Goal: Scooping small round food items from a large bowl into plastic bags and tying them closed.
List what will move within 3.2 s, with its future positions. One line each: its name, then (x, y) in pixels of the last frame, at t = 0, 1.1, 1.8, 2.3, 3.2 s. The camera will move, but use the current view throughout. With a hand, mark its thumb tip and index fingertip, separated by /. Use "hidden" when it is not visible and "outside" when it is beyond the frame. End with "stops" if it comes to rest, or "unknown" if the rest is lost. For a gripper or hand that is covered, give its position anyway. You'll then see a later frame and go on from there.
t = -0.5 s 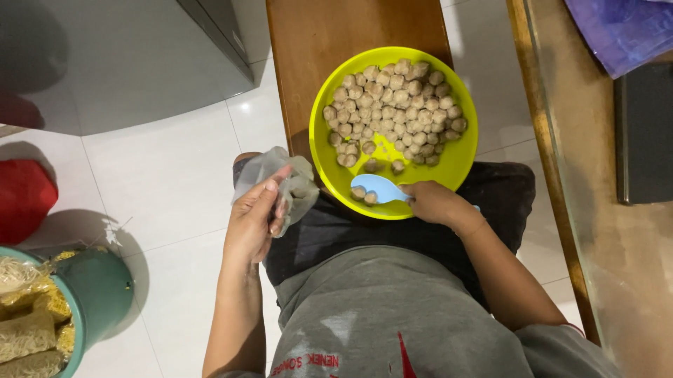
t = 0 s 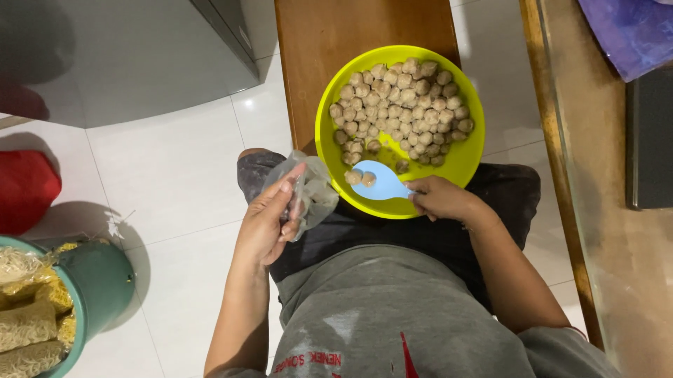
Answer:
light blue plastic spoon: (385, 183) (349, 181) (361, 142) (379, 156) (378, 151)
clear plastic bag: (307, 193) (311, 194) (316, 196) (322, 202) (334, 216)
left hand: (287, 183)/(299, 166) (273, 200)/(280, 166) (278, 202)/(288, 172) (287, 210)/(287, 181) (300, 208)/(305, 183)
right hand: (416, 197)/(405, 186) (387, 199)/(370, 184) (351, 198)/(367, 178) (388, 203)/(388, 188) (407, 171)/(396, 152)

